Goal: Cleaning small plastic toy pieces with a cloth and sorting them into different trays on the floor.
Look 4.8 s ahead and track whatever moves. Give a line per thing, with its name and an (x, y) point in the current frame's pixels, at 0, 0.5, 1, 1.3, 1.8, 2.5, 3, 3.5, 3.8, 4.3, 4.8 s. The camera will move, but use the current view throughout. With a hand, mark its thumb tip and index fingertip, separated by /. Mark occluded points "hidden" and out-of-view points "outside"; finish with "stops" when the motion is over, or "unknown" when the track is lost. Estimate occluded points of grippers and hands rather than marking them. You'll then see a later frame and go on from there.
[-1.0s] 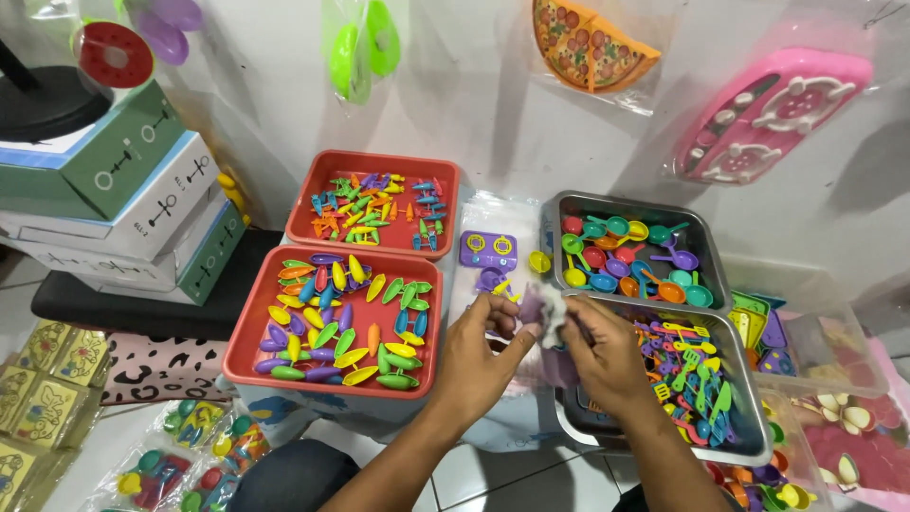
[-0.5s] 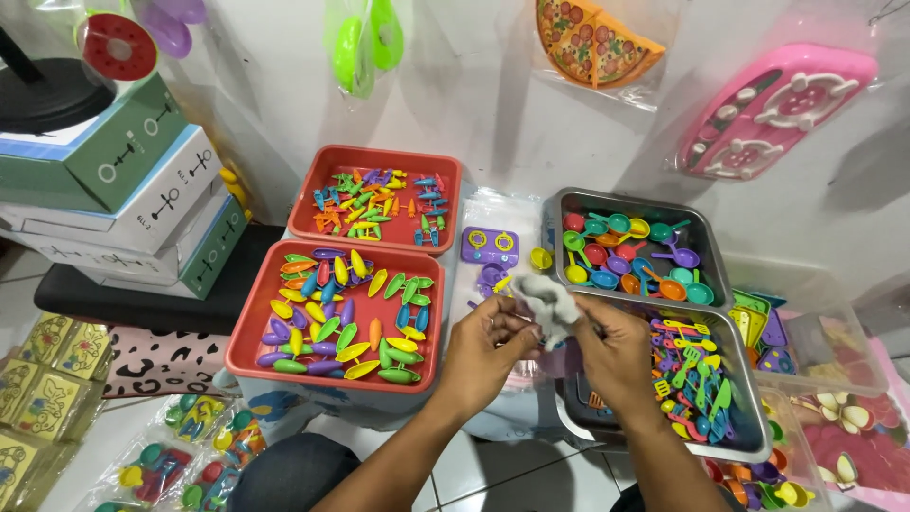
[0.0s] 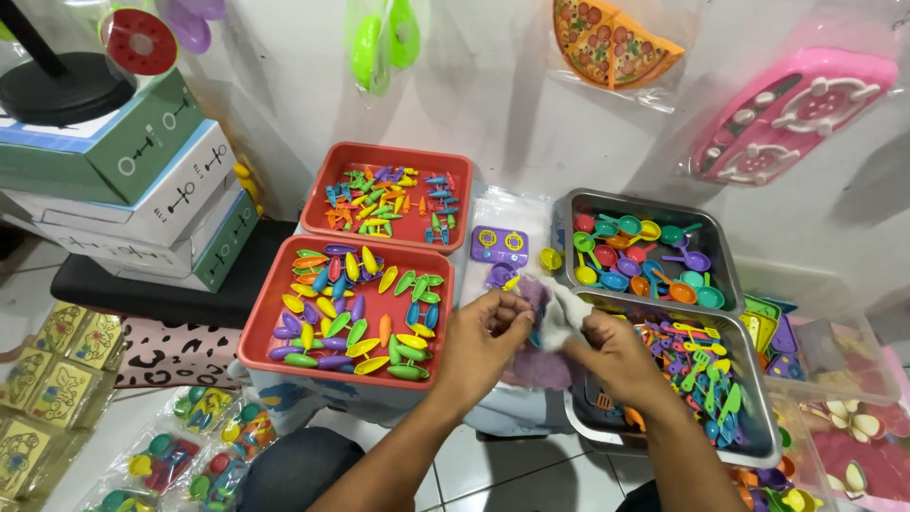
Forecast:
purple and white cloth: (552, 327) (554, 324) (573, 317) (555, 319) (561, 324) (645, 304) (656, 298) (583, 211) (544, 204) stops
small blue toy pan: (535, 337) (515, 287) (559, 315) (530, 322) hidden hidden (487, 268) stops
small yellow toy pan: (550, 259) (550, 259) (550, 259) (550, 259) (550, 259) (550, 259) (550, 259) (550, 259) (550, 259) (534, 264) (518, 270)
left hand: (529, 320)/(529, 315) (523, 308)/(515, 287) (534, 344)/(545, 323) (543, 331)/(539, 317) (549, 340)/(544, 324) (494, 268)/(497, 258) (493, 276)/(484, 249) (474, 300)/(477, 277) (472, 305)/(472, 290) (474, 304)/(475, 289) (470, 311)/(469, 296)
right hand: (552, 343)/(562, 355) (605, 321)/(570, 307) (572, 323)/(564, 311) (555, 328)/(562, 340) (565, 326)/(570, 327) (748, 280)/(673, 263) (653, 287)/(661, 289) (609, 178)/(641, 184) (510, 316)/(515, 279) (524, 270)/(533, 265) (526, 258)/(518, 245)

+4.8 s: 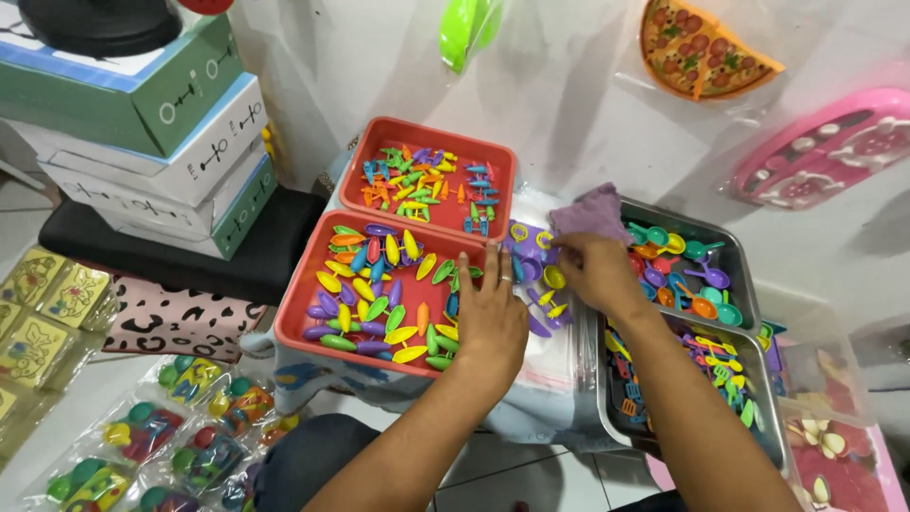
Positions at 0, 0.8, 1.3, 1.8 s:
left hand: (512, 315)/(508, 298) (513, 306)/(509, 293) (502, 292)/(524, 290) (516, 356)/(537, 311)
right hand: (564, 265)/(555, 251) (572, 267)/(571, 247) (546, 352)/(545, 344) (550, 345)/(551, 342)

